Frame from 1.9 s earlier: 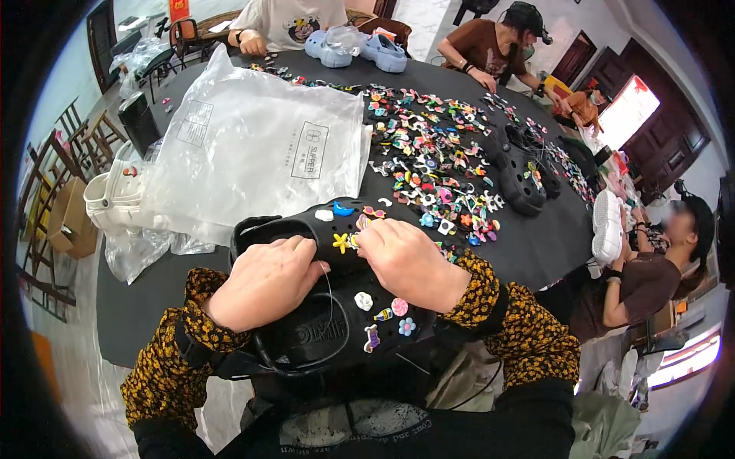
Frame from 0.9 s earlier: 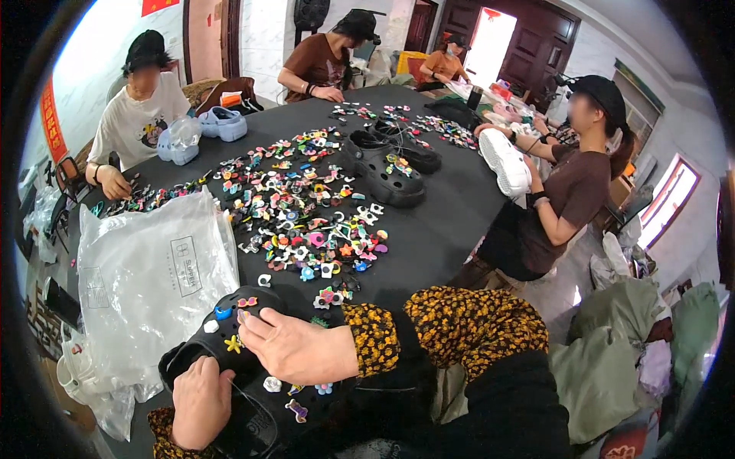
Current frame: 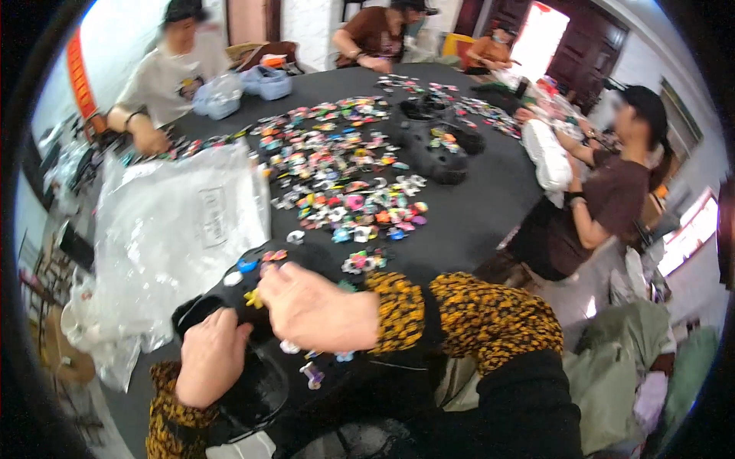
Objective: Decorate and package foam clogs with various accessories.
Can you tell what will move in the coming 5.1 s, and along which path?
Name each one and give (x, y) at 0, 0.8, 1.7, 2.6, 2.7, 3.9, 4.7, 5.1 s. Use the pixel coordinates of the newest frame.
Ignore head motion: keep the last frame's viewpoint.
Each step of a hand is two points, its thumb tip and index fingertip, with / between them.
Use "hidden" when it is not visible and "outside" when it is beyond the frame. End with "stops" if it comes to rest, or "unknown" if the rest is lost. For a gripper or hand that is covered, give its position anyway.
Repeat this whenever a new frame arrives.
pair of black clogs with charms: (262, 339) (266, 339) (269, 335) (268, 340) (267, 340) (245, 288) (498, 135) (482, 143)
left hand: (246, 332)/(231, 331) (259, 332)/(241, 331) (254, 330)/(237, 329) (251, 325)/(232, 325) (249, 325)/(232, 325) (207, 401)/(185, 380) (268, 391)/(264, 376) (266, 391)/(262, 376)
right hand: (296, 323)/(287, 300) (279, 296)/(278, 281) (278, 295)/(276, 280) (284, 271)/(279, 259) (277, 286)/(272, 274) (258, 288)/(258, 273) (511, 125)/(519, 126) (493, 138)/(497, 129)

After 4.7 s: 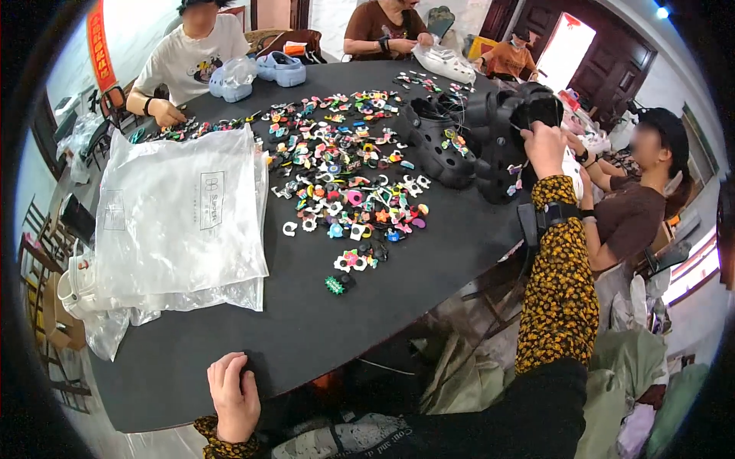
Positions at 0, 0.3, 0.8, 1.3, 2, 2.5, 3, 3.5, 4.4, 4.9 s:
pair of black clogs with charms: (508, 140) (491, 147) (478, 144) stops
green woven sack: (465, 379) (465, 379) (465, 379) (465, 379) (465, 379) (465, 379) (470, 368) (477, 364) (475, 352) (491, 344)
left hand: (246, 377)/(243, 362) (244, 377)/(241, 362) (245, 374)/(243, 361) (248, 380)/(244, 365) (226, 365)/(222, 351) (280, 369)/(278, 350) (301, 349)/(302, 334) (310, 348)/(303, 333) (302, 353)/(300, 335) (303, 350)/(304, 334)
right hand: (522, 131)/(530, 132) (503, 144)/(508, 135) (495, 192)/(500, 178) (428, 293)/(431, 287) (483, 365)/(483, 361) (386, 394)/(384, 387) (469, 422)/(464, 424) (461, 402)/(468, 404) (459, 395)/(463, 393) (461, 387)/(462, 378)

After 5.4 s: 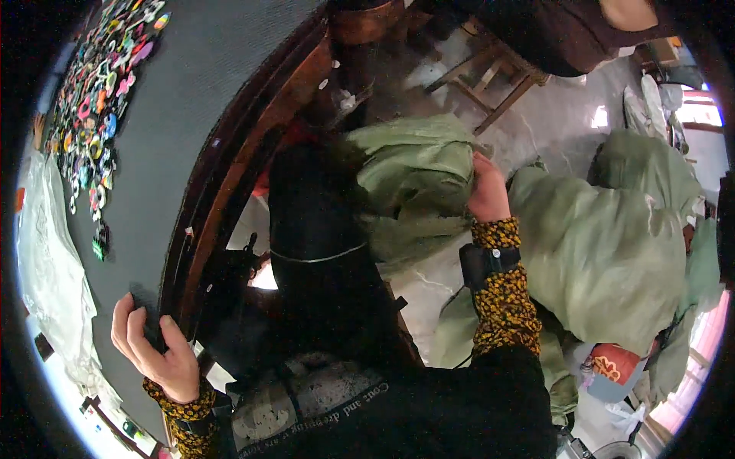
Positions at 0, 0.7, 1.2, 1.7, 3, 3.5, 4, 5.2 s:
green woven sack: (416, 186) (414, 230) (446, 218) (444, 194) (381, 339) (325, 371) (286, 355) (478, 277)
left hand: (153, 316)/(134, 305) (322, 302)/(308, 254) (385, 181)/(406, 177) (386, 184)/(408, 171) (514, 434)/(532, 418) outside/(512, 448) outside/(488, 439) (369, 155)/(364, 150)
right hand: (467, 160)/(458, 150) (509, 175)/(474, 157) (527, 162)/(515, 148) (387, 229)/(382, 214) (324, 153)/(319, 147) (314, 173)/(310, 168) (350, 203)/(347, 198) (523, 269)/(527, 269)

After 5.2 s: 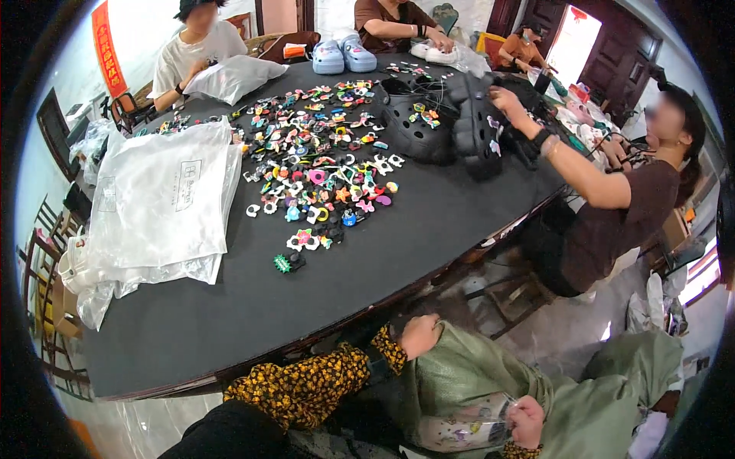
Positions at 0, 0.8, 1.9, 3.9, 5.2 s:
green woven sack: (494, 384) (473, 381) (465, 427) (468, 339) (457, 341)
bagged white clogs with colorful charms: (465, 427) (437, 419) (499, 320) (368, 167) (368, 167)
left hand: (442, 324)/(437, 321) (454, 372)/(471, 358) (416, 353)/(420, 339) (427, 340)/(426, 316) (425, 381)/(438, 366)
right hand: (511, 410)/(514, 411) (447, 410)/(452, 410) (596, 299)/(598, 302) (526, 330)/(517, 323) (438, 342)/(436, 338)

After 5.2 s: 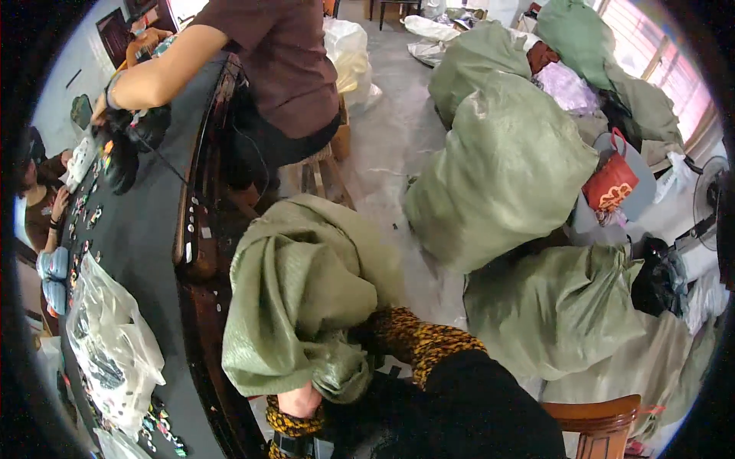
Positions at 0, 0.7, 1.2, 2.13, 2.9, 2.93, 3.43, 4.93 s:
green woven sack: (308, 293) (296, 314) (288, 331) (345, 310) (340, 303) (341, 302) (340, 303) (332, 306)
bagged white clogs: hidden hidden hidden (357, 306) (328, 380) (328, 381) (316, 377) (278, 323)
left hand: (321, 363)/(310, 343) (283, 365)/(270, 345) (248, 338)/(242, 326) (270, 338)/(259, 338) (292, 288)/(296, 282) (287, 284)/(292, 279) (258, 273)/(249, 251) (298, 371)/(299, 363)
right hand: (313, 299)/(310, 299) (313, 324)/(311, 321) (349, 340)/(344, 336) (383, 298)/(383, 293) (371, 420)/(374, 408) (374, 424)/(375, 412) (361, 434)/(356, 424) (355, 253)/(349, 251)

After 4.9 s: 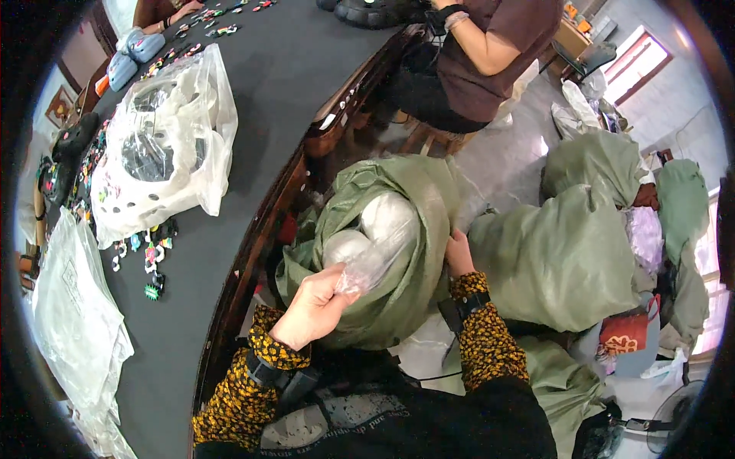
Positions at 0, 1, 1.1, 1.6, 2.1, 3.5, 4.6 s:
green woven sack: (385, 258) (394, 283) (374, 289) (355, 321) (395, 323) hidden hidden
bagged white clogs: (373, 239) (369, 277) (363, 268) (383, 242) (415, 169) (374, 279) (308, 163)
left hand: (355, 291)/(362, 285) (300, 344)/(305, 339) (287, 328)/(297, 326) (297, 277)/(308, 264) (213, 211)/(253, 167) (256, 264)/(271, 238) unknown
right hand: (438, 231)/(433, 226) (414, 198)/(411, 189) (406, 208)/(409, 198) (427, 284)/(425, 280) (462, 291)/(468, 288) (583, 185)/(580, 173) (512, 295)/(513, 181)

